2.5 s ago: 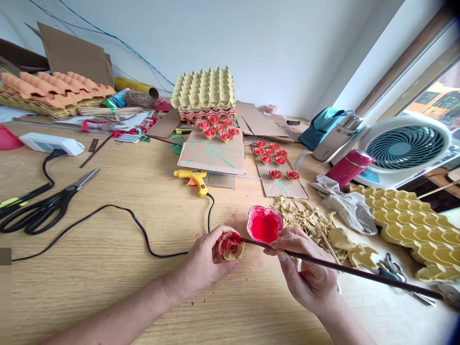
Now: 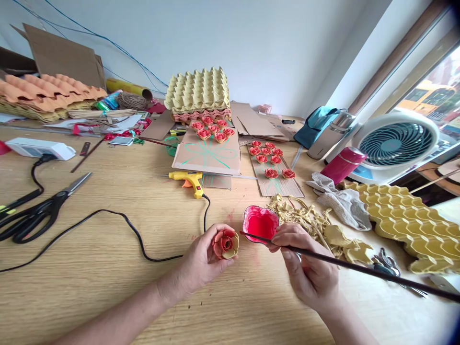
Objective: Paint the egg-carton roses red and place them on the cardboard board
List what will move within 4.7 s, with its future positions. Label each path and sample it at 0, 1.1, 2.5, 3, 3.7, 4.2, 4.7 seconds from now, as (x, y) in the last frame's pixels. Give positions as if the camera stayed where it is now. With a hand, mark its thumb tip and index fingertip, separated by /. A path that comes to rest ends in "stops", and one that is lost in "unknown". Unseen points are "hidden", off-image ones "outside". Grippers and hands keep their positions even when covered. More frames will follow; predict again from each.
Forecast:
long dark paintbrush: (351, 266) (337, 280) (346, 278) (353, 256) (322, 240) (306, 241) (348, 268)
left hand: (238, 262)/(233, 238) (237, 266)/(237, 242) (241, 260)/(232, 236) (238, 256)/(230, 230) (227, 261)/(232, 237) stops
right hand: (281, 250)/(272, 249) (272, 254)/(261, 255) (277, 252)/(267, 252) (287, 245)/(275, 246) (281, 238)/(271, 245) (275, 240)/(265, 247) (292, 258)/(275, 257)

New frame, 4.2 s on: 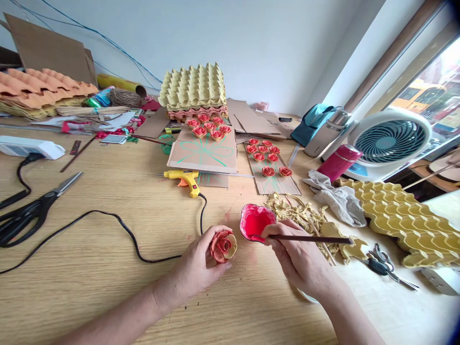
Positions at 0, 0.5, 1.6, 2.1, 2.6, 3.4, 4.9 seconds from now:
long dark paintbrush: (303, 239) (345, 266) (304, 297) (299, 301) (291, 301) (351, 275) (333, 267)
right hand: (273, 239)/(262, 245) (289, 257)/(272, 256) (263, 269)/(249, 273) (262, 271)/(247, 275) (263, 274)/(248, 278) (277, 246)/(267, 252) (269, 250)/(263, 256)

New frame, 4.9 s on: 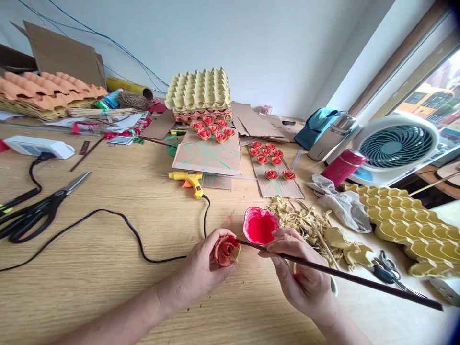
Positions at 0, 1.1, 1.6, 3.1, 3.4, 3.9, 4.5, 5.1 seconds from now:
long dark paintbrush: (339, 273) (331, 241) (310, 238) (301, 300) (295, 301) (293, 301) (301, 300) (296, 305)
left hand: (234, 265)/(233, 243) (238, 264)/(232, 233) (236, 264)/(230, 240) (227, 261)/(233, 244) (228, 260)/(233, 242) (229, 258)/(233, 242) stops
right hand: (273, 253)/(267, 259) (283, 235)/(275, 240) (277, 237)/(271, 244) (262, 266)/(256, 275) (265, 273)/(258, 281) (263, 270)/(258, 282) (268, 268)/(264, 286) (263, 267)/(262, 288)

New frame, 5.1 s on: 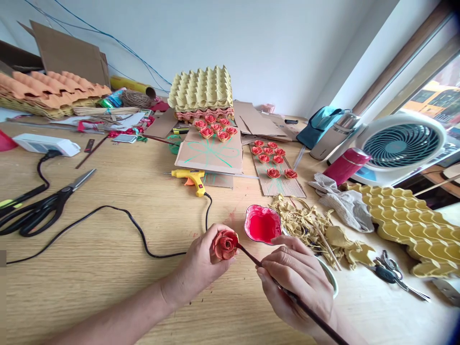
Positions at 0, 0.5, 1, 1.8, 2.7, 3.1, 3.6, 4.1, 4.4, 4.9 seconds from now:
long dark paintbrush: (296, 300) (299, 298) (320, 295) (340, 237) (344, 230) (332, 260) (331, 263) (337, 269) (329, 280) (328, 281)
right hand: (264, 264)/(262, 284) (265, 263)/(263, 283) (271, 262)/(267, 276) (287, 231)/(278, 233) (288, 232)/(285, 239) (270, 247)/(266, 250) (271, 248)/(266, 251) (273, 250)/(267, 255) (270, 252)/(262, 258) (267, 254)/(261, 261)

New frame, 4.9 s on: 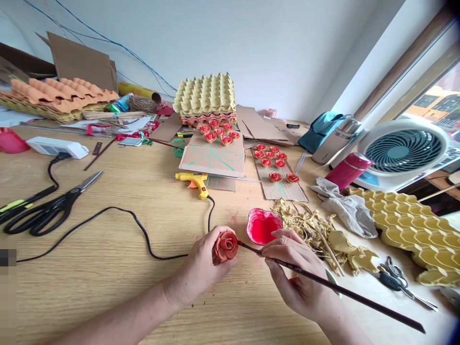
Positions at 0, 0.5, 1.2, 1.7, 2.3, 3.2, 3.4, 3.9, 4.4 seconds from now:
red-painted egg-carton rose: (226, 246) (227, 248) (226, 247) (226, 247) (231, 253) stops
long dark paintbrush: (331, 285) (328, 292) (350, 269) (310, 236) (328, 250) (335, 259) (337, 265) (339, 268) (355, 283)
left hand: (229, 257)/(233, 239) (229, 259)/(235, 239) (229, 258)/(233, 240) (229, 258)/(233, 239) (235, 267)/(239, 247) stops
right hand: (269, 257)/(264, 264) (267, 259)/(260, 266) (282, 248)/(275, 251) (278, 237)/(276, 245) (277, 246)/(272, 251) (277, 248)/(272, 252) (276, 249)/(271, 254) (276, 249)/(269, 255) (278, 252)/(272, 259)

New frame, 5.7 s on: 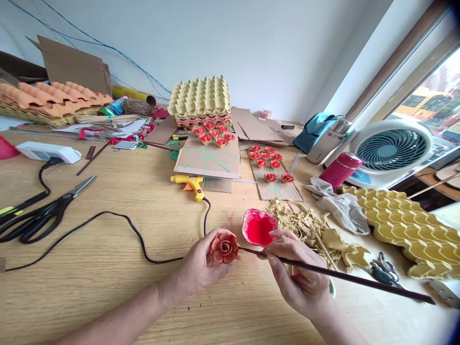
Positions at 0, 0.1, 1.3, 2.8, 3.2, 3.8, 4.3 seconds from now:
red-painted egg-carton rose: (224, 248) (224, 249) (215, 192) hidden (295, 177) stops
long dark paintbrush: (336, 274) (339, 276) (451, 263) (444, 256) (428, 247) (341, 221) (325, 213)
left hand: (242, 267)/(233, 244) (244, 267)/(233, 243) (223, 196)/(212, 179) unknown
right hand: (272, 253)/(266, 260) (273, 253)/(267, 260) (386, 217)/(369, 215) (403, 225)/(396, 216) (392, 220)/(388, 211) (331, 213)/(318, 204) (317, 215)/(304, 208)

